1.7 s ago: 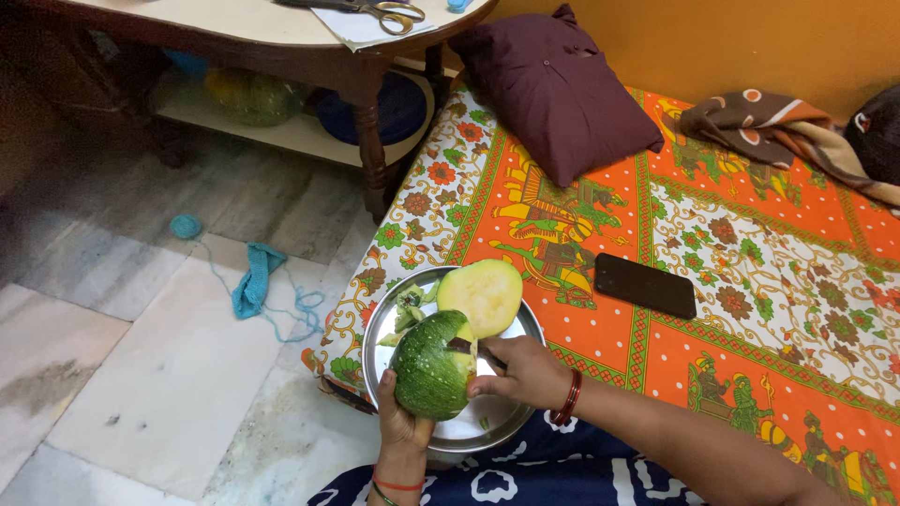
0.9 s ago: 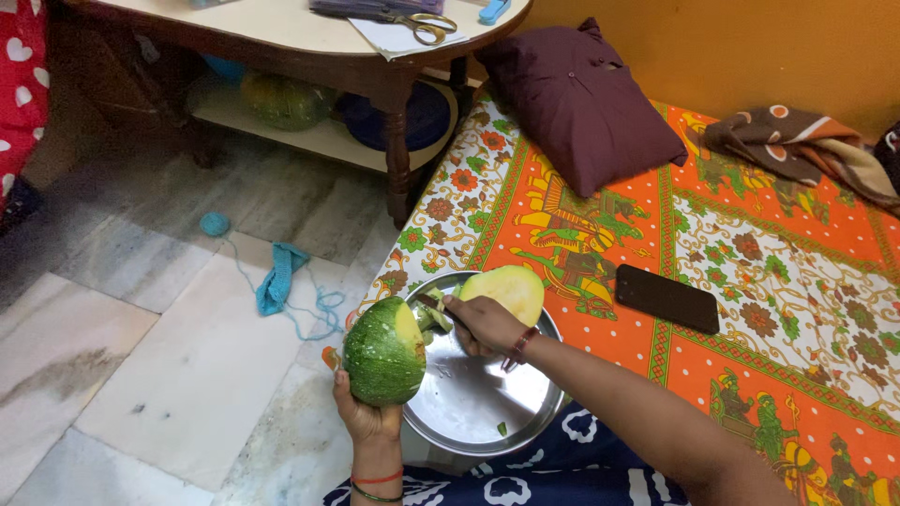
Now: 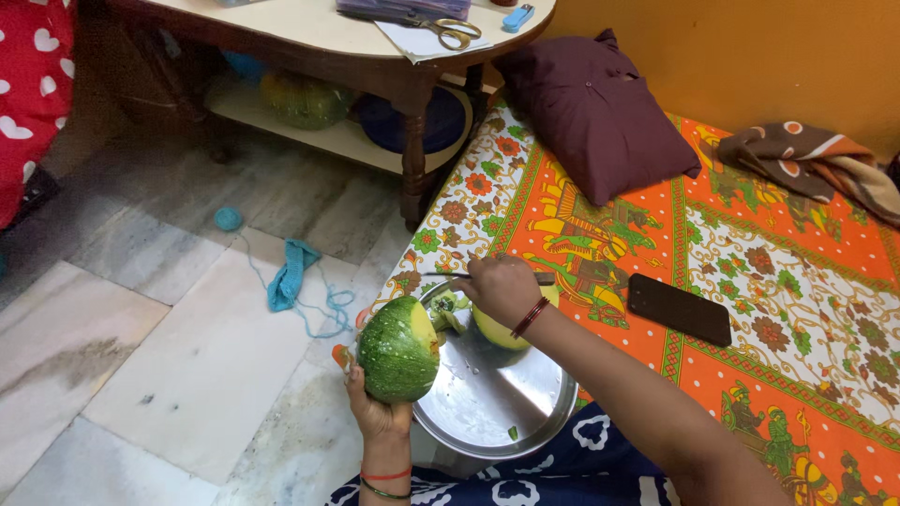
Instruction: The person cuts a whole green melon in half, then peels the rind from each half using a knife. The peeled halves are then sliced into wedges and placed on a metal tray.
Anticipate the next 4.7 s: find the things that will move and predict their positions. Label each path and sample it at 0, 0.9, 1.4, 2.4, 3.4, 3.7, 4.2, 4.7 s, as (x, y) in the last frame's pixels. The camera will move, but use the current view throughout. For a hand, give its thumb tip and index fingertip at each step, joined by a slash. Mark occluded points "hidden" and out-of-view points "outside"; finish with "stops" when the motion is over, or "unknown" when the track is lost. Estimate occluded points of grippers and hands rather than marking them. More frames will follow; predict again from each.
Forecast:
green melon piece: (398, 349) (401, 346) (396, 346) (442, 364) stops
small dark knife: (461, 275) (457, 278) (434, 278) (485, 341) (487, 343) (483, 347) (482, 347) (475, 358)
left hand: (361, 367)/(352, 342) (363, 363)/(368, 322) (358, 364)/(352, 330) (398, 370)/(416, 348) (401, 371)/(421, 347) (400, 369)/(419, 347) stops
right hand: (454, 286)/(479, 280) (452, 301)/(475, 278) (446, 289)/(451, 284) (472, 412)/(502, 368) (474, 415)/(504, 369) (472, 410)/(499, 374) stops

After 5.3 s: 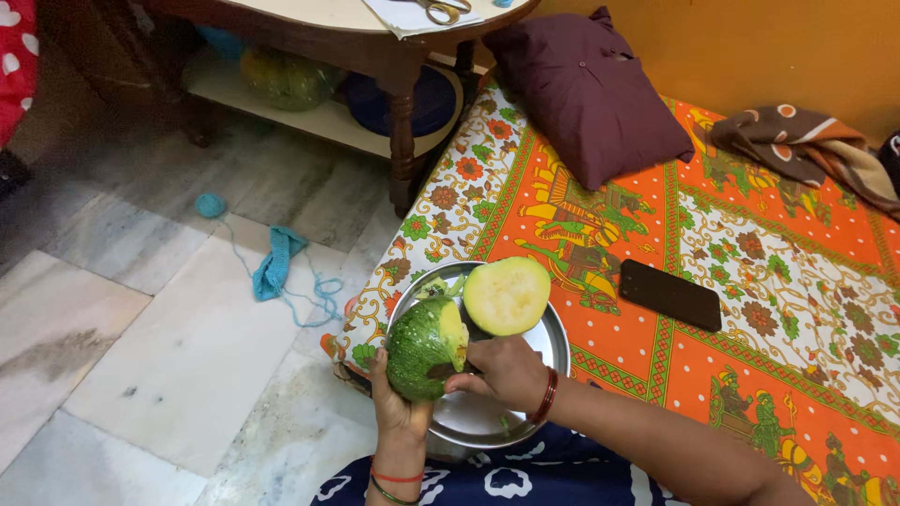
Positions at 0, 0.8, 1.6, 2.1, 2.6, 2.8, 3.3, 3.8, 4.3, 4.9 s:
green melon piece: (426, 350) (386, 346) (365, 348) (355, 347) (359, 348) (359, 348) (365, 347) (397, 345) (485, 379) (455, 370)
small dark knife: (453, 371) (453, 289) (478, 377) (442, 363) (446, 311) (446, 346) (442, 318) (456, 323) (505, 322) (513, 339)
left hand: (380, 351)/(396, 332) (338, 363)/(349, 323) (316, 377)/(334, 332) (303, 377)/(334, 332) (310, 376)/(335, 333) (311, 376)/(329, 332) (317, 374)/(338, 335) (358, 370)/(362, 333) (487, 431)/(429, 343) (425, 353)/(446, 339)
right hand: (448, 392)/(465, 363) (459, 320)/(476, 311) (508, 399)/(493, 380) (474, 384)/(453, 353) (467, 346)/(451, 320) (482, 373)/(462, 346) (468, 354)/(454, 334) (479, 346)/(472, 328) (533, 319)/(485, 338) (520, 368)/(529, 344)

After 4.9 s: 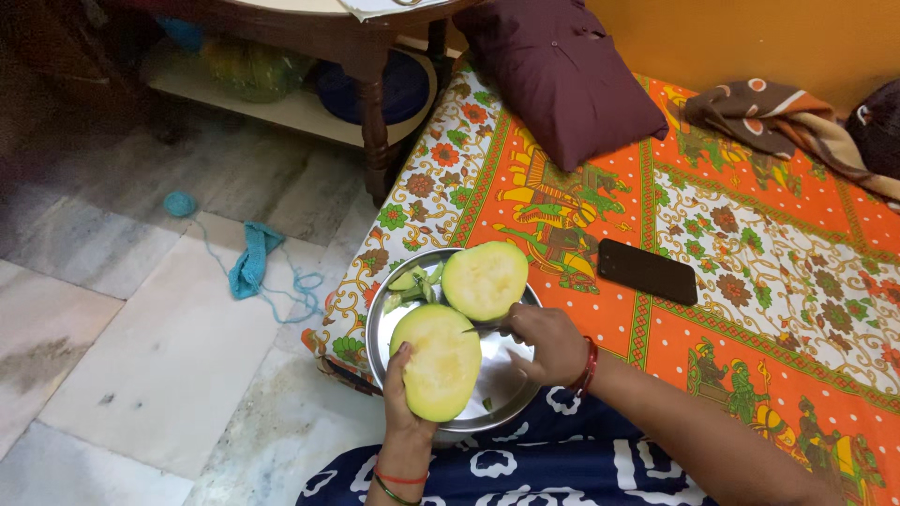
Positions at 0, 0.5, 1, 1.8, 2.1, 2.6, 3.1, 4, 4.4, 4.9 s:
green melon piece: (436, 361) (442, 369) (435, 368) (433, 348) (426, 344) (428, 339) (427, 338) (445, 381) (441, 385) (438, 365)
small dark knife: (492, 327) (481, 349) (455, 358) (446, 327) (437, 333) (439, 329) (454, 358) (471, 332) (470, 347) (463, 353)
left hand: (404, 346)/(426, 330) (406, 345)/(432, 330) (398, 353)/(425, 333) (413, 362)/(400, 321) (421, 363)/(390, 321) (428, 358)/(386, 322) (423, 348)/(385, 321) (407, 357)/(425, 343) (386, 365)/(423, 350) (405, 362)/(414, 337)
right hand: (500, 356)/(509, 332) (479, 396)/(498, 345) (465, 391)/(479, 356) (450, 397)/(455, 371) (448, 379)/(448, 385) (454, 357)/(475, 403) (455, 340)/(479, 388) (477, 406)/(485, 332) (460, 415)/(471, 347) (436, 427)/(446, 406)

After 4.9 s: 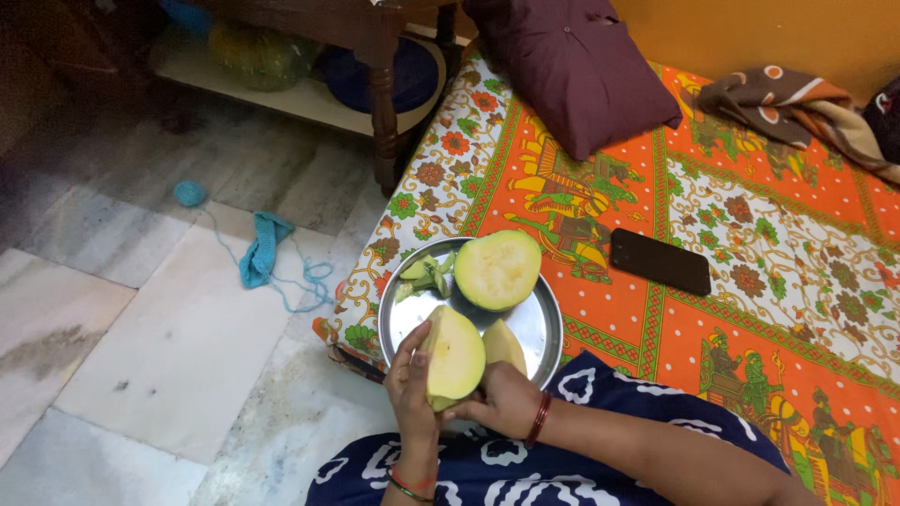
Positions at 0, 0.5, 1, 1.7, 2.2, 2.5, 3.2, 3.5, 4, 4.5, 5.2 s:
green melon piece: (453, 356) (452, 333) (439, 336) (419, 330) (373, 335) (409, 340) (471, 353) (476, 356) (485, 338) (474, 340) (474, 346)
small dark knife: (478, 344) (471, 350) (465, 356) (500, 329) (438, 321) (453, 305) (524, 322) (521, 329) (513, 330) (497, 330) (488, 374)
pale melon wedge: (503, 347) (503, 347) (503, 347) (503, 347) (435, 344) (442, 329) (413, 338) stops
green-skinned melon wedge: hidden hidden (477, 332) (463, 330) (420, 292) (427, 286) stops
left hand: (420, 352)/(428, 327) (427, 330)/(429, 312) (409, 322)/(426, 308) (435, 338)/(403, 314) (363, 342)/(343, 323) (403, 358)/(393, 315) (456, 345)/(457, 329) (453, 344)/(460, 335) (427, 327)/(456, 313) (416, 339)/(451, 326) (456, 343)/(451, 322)
right hand: (450, 416)/(460, 396) (449, 383)/(471, 397) (464, 375)/(485, 391) (505, 396)/(508, 326) (433, 379)/(453, 327) (456, 331)/(460, 328) (498, 388)/(533, 350) (494, 399)/(538, 349) (494, 382)/(520, 341) (486, 381)/(521, 354) (481, 391)/(489, 380)

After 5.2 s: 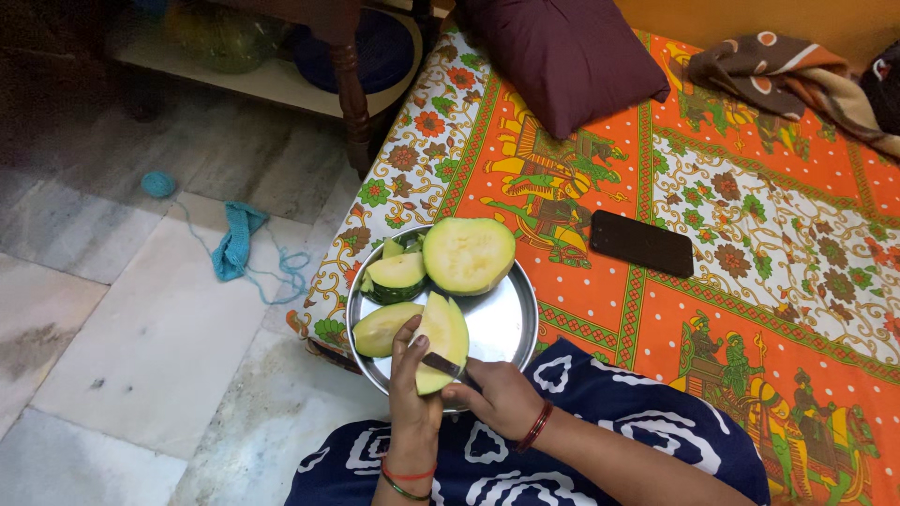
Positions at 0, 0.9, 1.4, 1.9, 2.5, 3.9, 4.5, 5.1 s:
green melon piece: (442, 343) (442, 359) (444, 358) (440, 346) (441, 334) (445, 364) (445, 346) (432, 333)
small dark knife: (454, 371) (483, 315) (464, 329) (448, 347) (449, 363) (462, 329) (441, 354) (443, 365)
left hand: (421, 341)/(419, 318) (410, 357)/(438, 333) (414, 357)/(434, 331) (425, 357)/(423, 326) (410, 359)/(424, 318) (410, 356)/(436, 338) (408, 357)/(428, 324) (407, 350)/(414, 317)
right hand: (445, 389)/(457, 377) (460, 400)/(494, 340) (444, 409)/(462, 332) (443, 391)/(452, 354) (465, 362)/(468, 407) (445, 411)/(476, 342) (442, 395)/(454, 368) (459, 367)/(468, 410)

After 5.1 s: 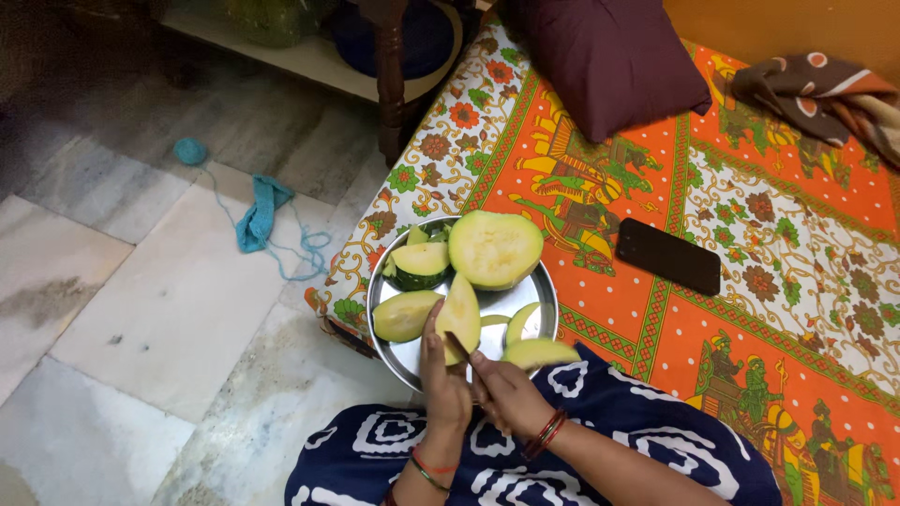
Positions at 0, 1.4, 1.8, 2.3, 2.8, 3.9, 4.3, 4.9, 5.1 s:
green melon piece: (458, 319) (471, 351) (472, 347) (471, 332) (473, 321) (469, 352) stops
small dark knife: (464, 353) (509, 315) (486, 314) (460, 340) (468, 361) (518, 313) (500, 313) hidden hidden
thin melon slice: (540, 353) hidden hidden (505, 341) stops
thin melon slice: hidden hidden hidden hidden (494, 322) (524, 305) stops
left hand: (434, 333)/(441, 302) (434, 340)/(464, 328) (427, 337)/(465, 321) (436, 341)/(455, 313) (439, 329)/(469, 318) (464, 360)/(467, 331) (461, 357)/(468, 331) stops
right hand: (480, 357)/(485, 399) (476, 391)/(522, 334) (465, 396)/(497, 328) (463, 383)/(479, 369) (479, 354)/(485, 397) (479, 388)/(523, 326) (478, 392)/(525, 344) (477, 384)/(502, 346) (479, 383)/(492, 343)

